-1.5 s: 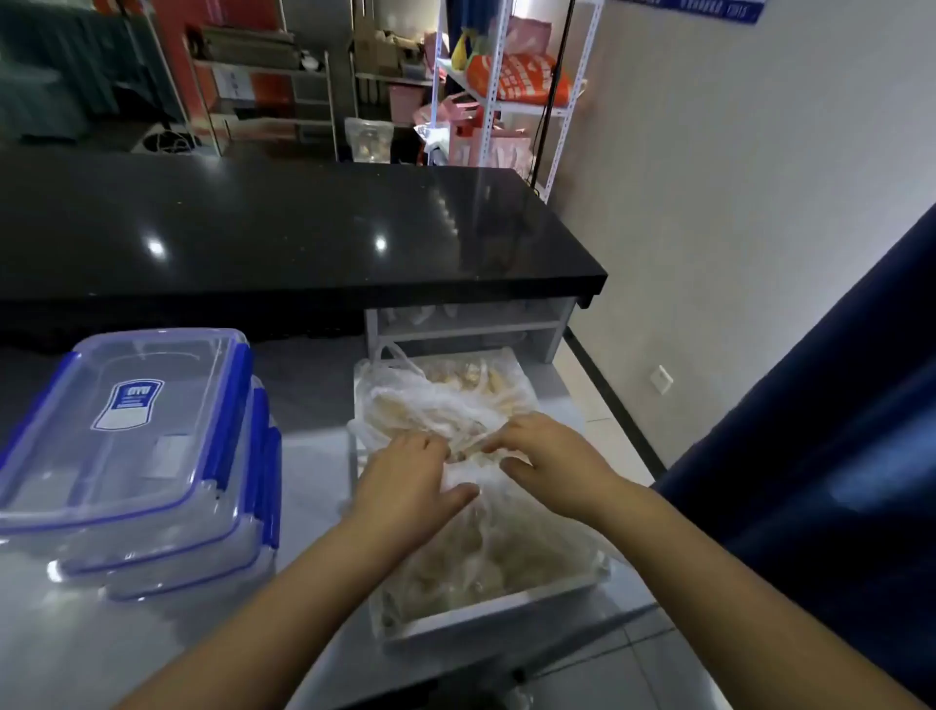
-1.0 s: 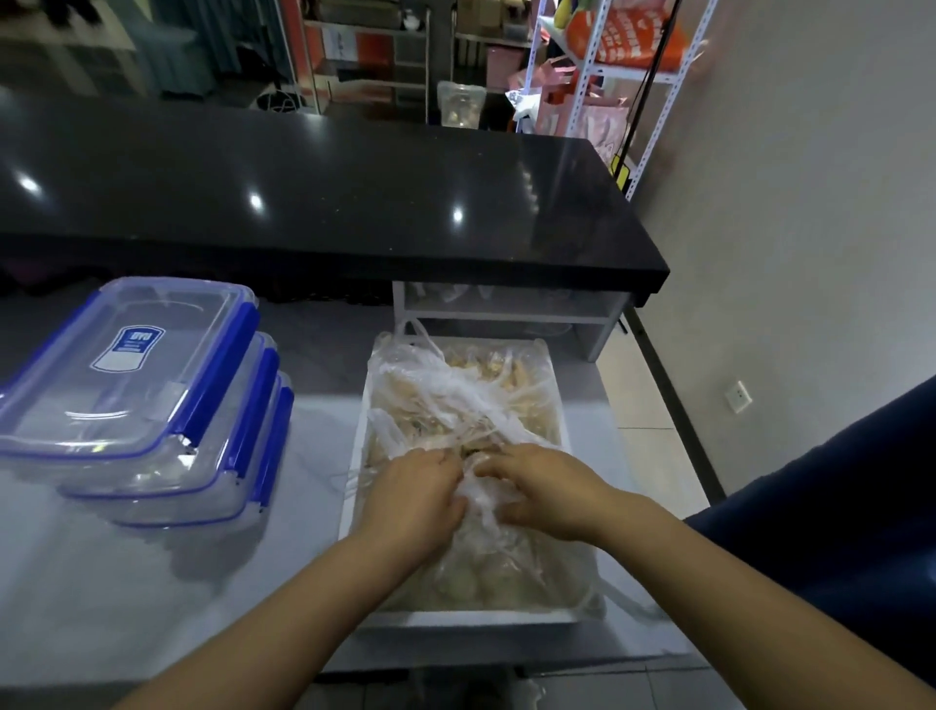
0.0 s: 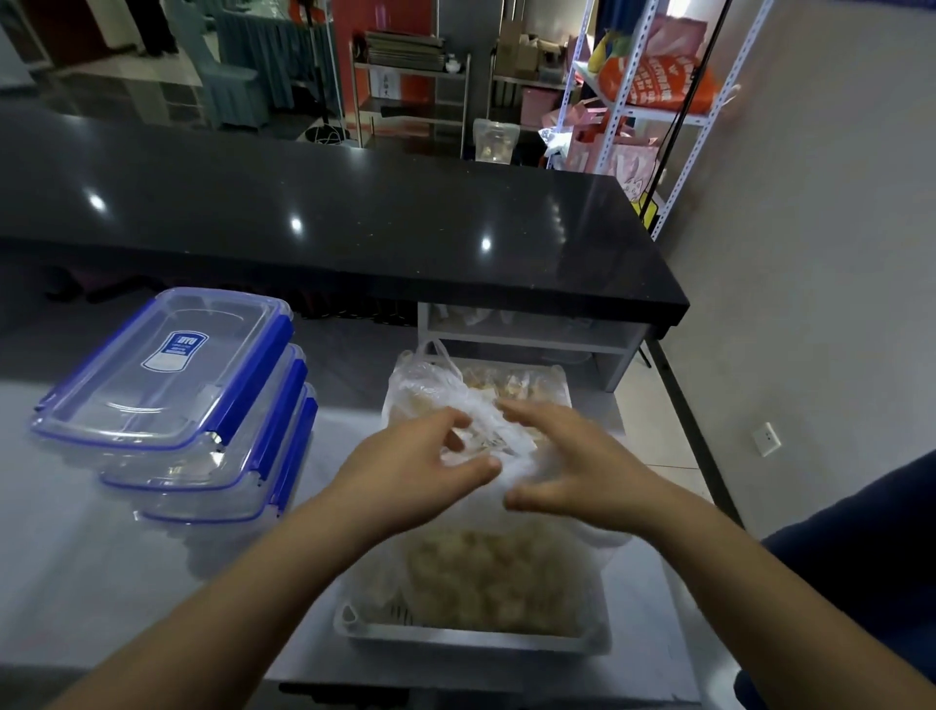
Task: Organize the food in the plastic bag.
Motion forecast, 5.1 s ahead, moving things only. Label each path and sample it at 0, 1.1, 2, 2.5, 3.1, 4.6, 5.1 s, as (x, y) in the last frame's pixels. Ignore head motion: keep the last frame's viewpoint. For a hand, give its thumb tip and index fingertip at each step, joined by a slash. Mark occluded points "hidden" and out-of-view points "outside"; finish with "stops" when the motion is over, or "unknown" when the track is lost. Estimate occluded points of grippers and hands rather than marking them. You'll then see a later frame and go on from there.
plastic bag of pale food chunks: (483, 556) (472, 550) (462, 573) (474, 568) (467, 551) stops
plastic bag of tan food strips: (468, 395) (468, 395) (468, 395) (468, 395) (432, 412) (468, 400) (483, 415)
left hand: (500, 457)/(478, 413) (495, 483)/(506, 388) (419, 484)/(404, 481) (413, 488)/(411, 496) (373, 468)/(362, 462) (450, 447)/(439, 440) (468, 409)/(456, 405)
right hand: (500, 493)/(490, 402) (509, 416)/(520, 359) (459, 472)/(462, 477) (432, 465)/(417, 461) (461, 423)/(438, 398) (499, 418)/(486, 414) (510, 414)/(514, 424)

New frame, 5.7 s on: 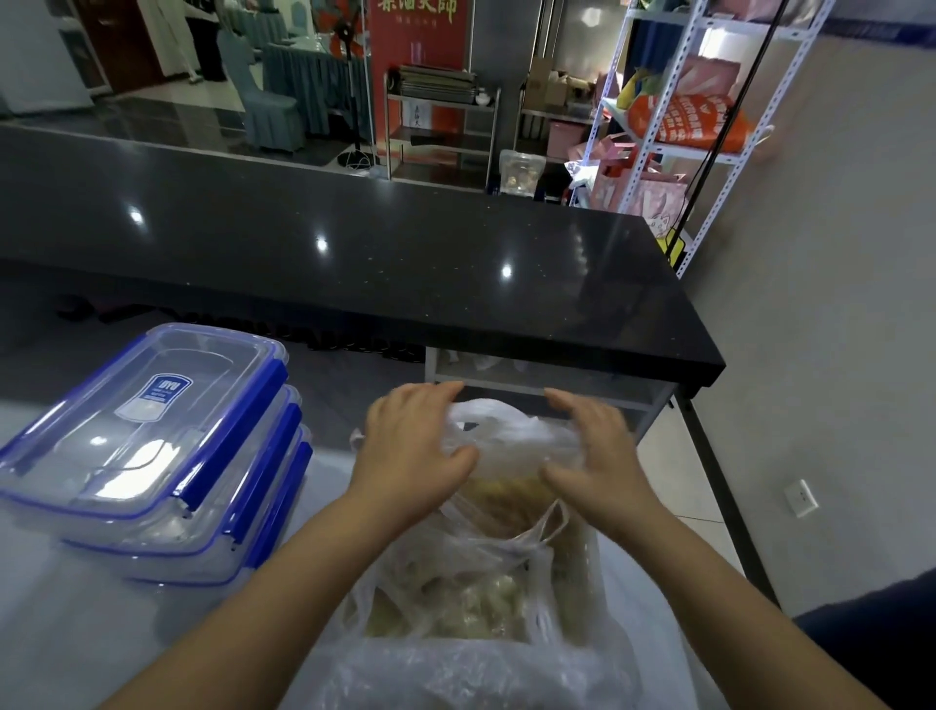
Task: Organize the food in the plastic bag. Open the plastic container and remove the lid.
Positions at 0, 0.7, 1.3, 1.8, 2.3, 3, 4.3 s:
plastic bag of tan food strips: (505, 476) (496, 451) (476, 485) (493, 464) stops
large clear container with blue clips: (146, 442) (146, 442) (146, 442) (146, 442) (155, 444) outside outside
large clear blue-rimmed lid: (143, 414) (143, 414) (143, 414) (143, 414) (165, 412) outside outside
left hand: (474, 436)/(461, 377) (420, 324)/(371, 240) (425, 478)/(437, 464) (307, 447)/(315, 431) (39, 469)/(30, 441) outside outside
right hand: (544, 462)/(541, 394) (662, 337)/(677, 298) (556, 519)/(558, 521) (470, 444)/(464, 454) (226, 435)/(246, 439) outside outside

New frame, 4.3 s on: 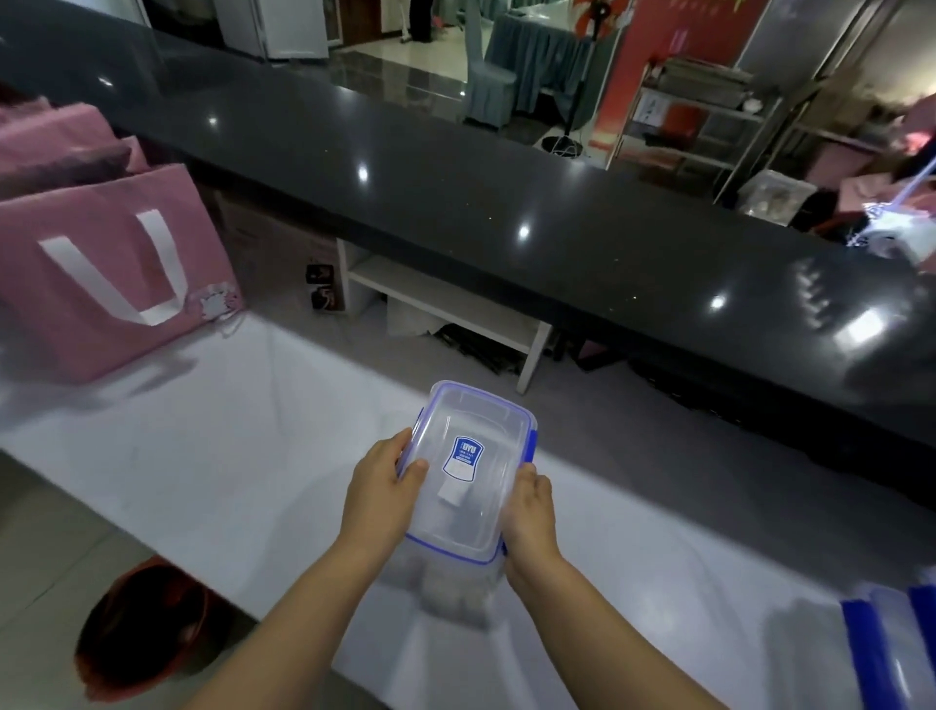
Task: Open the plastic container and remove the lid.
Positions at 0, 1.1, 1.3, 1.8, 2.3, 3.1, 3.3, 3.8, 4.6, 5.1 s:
large clear container with blue clips: (468, 483) (456, 445) stops
large clear blue-rimmed lid: (468, 468) (454, 432) (416, 495) (404, 555) (361, 552) stops
medium clear container with blue clips: (924, 622) (924, 622) (924, 622) (924, 622) (924, 622) outside outside (805, 645) (694, 572) (684, 555)
medium clear blue-rimmed lid: outside outside outside outside outside outside outside (744, 592) (677, 544) (696, 532)
left hand: (418, 459)/(423, 436) (393, 424)/(359, 368) (342, 434)/(324, 355) (329, 588)/(332, 584) (447, 569)/(453, 572) outside (841, 693)/(852, 686) (670, 558)/(679, 572) (648, 545)/(642, 505) (663, 544)/(668, 497)
right hand: (527, 464)/(505, 474) (504, 426)/(489, 422) (435, 481)/(423, 491) (344, 638)/(364, 627) (598, 566)/(602, 600) outside outside (867, 653)/(841, 665) (772, 609)/(745, 610) (786, 597)/(781, 581)

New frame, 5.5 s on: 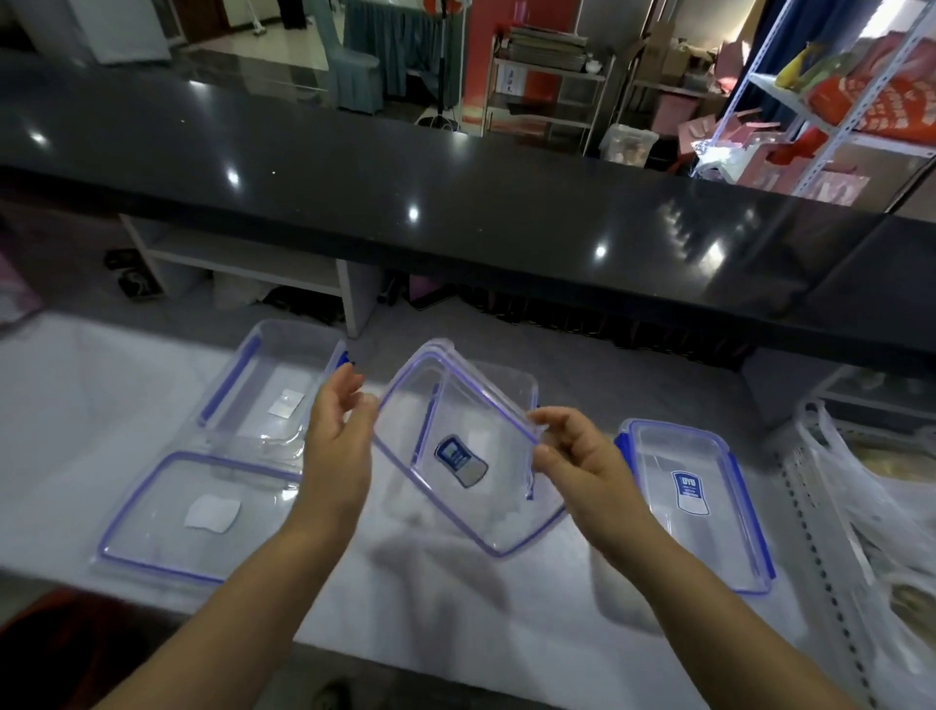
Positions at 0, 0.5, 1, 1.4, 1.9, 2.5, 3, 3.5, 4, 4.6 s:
medium clear blue-rimmed lid: (465, 451) (444, 540) (423, 562) stops
small clear container with blue clips: (690, 515) (690, 515) (690, 515) (675, 517) (676, 517) (681, 493) stops
small clear blue-rimmed lid: (695, 501) (695, 501) (695, 501) (676, 499) (661, 498) (646, 473) (642, 441) (665, 526) (640, 591) (627, 607)
left hand: (366, 391)/(356, 358) (432, 597)/(432, 585) (480, 568)/(484, 550) (634, 503)/(616, 484) (603, 484)/(609, 475) (673, 503)/(655, 448) (667, 477)/(643, 419) (614, 526)/(607, 452) (598, 655)/(591, 642) (641, 650)/(652, 631)
right hand: (532, 450)/(524, 423) (468, 610)/(462, 604) (620, 499)/(614, 496) (694, 527)/(724, 498) (726, 510)/(716, 505) (736, 497)/(722, 506) (710, 476)/(710, 464) (767, 568)/(783, 564) (726, 686)/(717, 680) (825, 677)/(814, 666)

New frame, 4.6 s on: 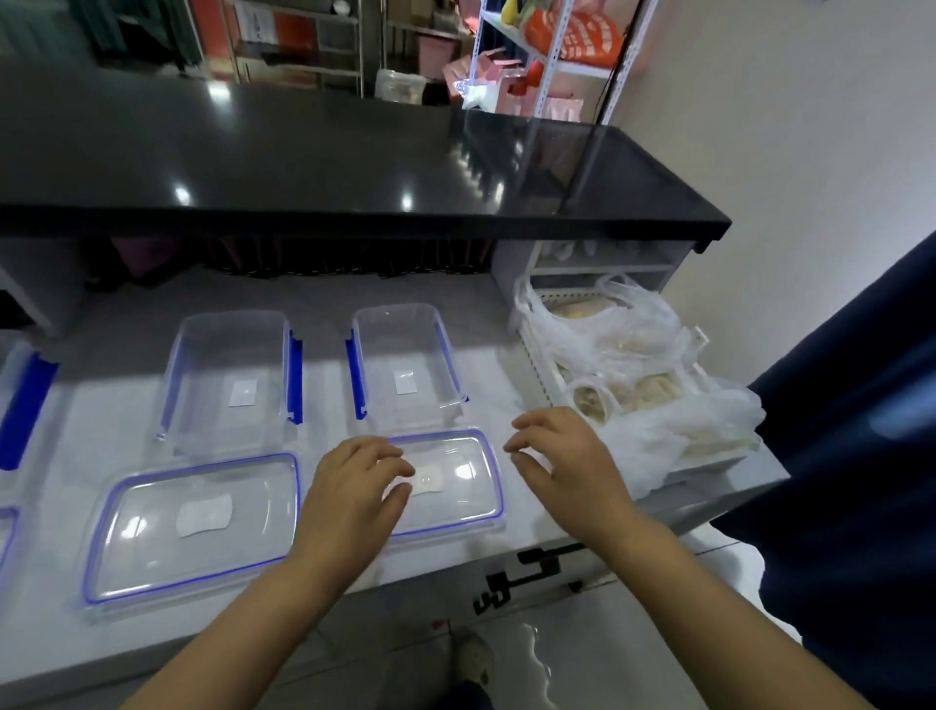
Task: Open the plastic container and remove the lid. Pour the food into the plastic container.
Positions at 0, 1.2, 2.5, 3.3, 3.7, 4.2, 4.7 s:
plastic bag of tan food strips: (603, 325) (634, 310) (652, 267) (471, 299) (438, 346) (437, 349) (440, 366)
left hand: (402, 497)/(407, 478) (588, 295)/(576, 297) (685, 170)/(663, 181) (418, 183)/(417, 180) (386, 279)/(393, 279) (453, 311)/(438, 268) (445, 341)/(432, 331)
right hand: (517, 454)/(511, 450) (696, 266)/(694, 261) (640, 292)/(659, 274) (533, 233)/(539, 244) (484, 261)/(483, 270) (476, 337)/(503, 297) (475, 324)/(479, 325)

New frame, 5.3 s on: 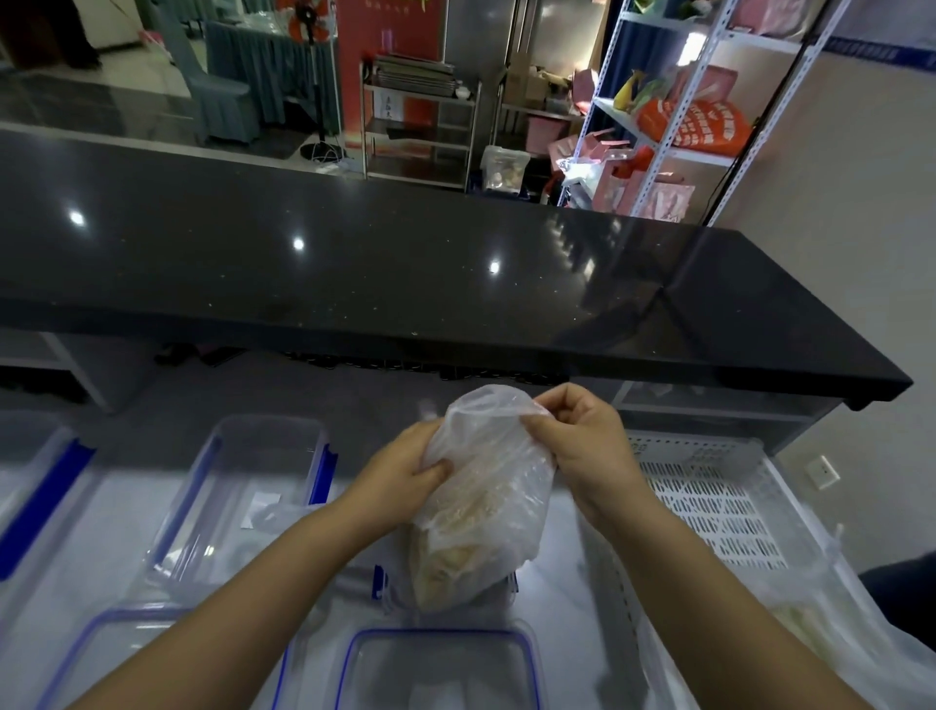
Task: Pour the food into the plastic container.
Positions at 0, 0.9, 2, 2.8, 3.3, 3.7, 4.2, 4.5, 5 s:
plastic bag of tan food strips: (480, 498) (439, 511) (486, 482) (462, 506) (460, 515) (456, 513) (464, 527) (464, 499) (456, 492)
left hand: (454, 459)/(466, 426) (437, 530)/(429, 535) (471, 453)/(476, 471) (473, 504)/(466, 433) (454, 493)/(461, 445) (461, 533)/(463, 442) (457, 490)/(457, 484) (461, 438)/(453, 432) (438, 443)/(438, 431)
right hand: (518, 414)/(525, 413) (503, 445)/(505, 421) (522, 365)/(514, 367) (487, 455)/(478, 457) (486, 446)/(479, 438) (494, 517)/(472, 506) (482, 480)/(480, 477) (501, 424)/(476, 379) (513, 475)/(525, 489)

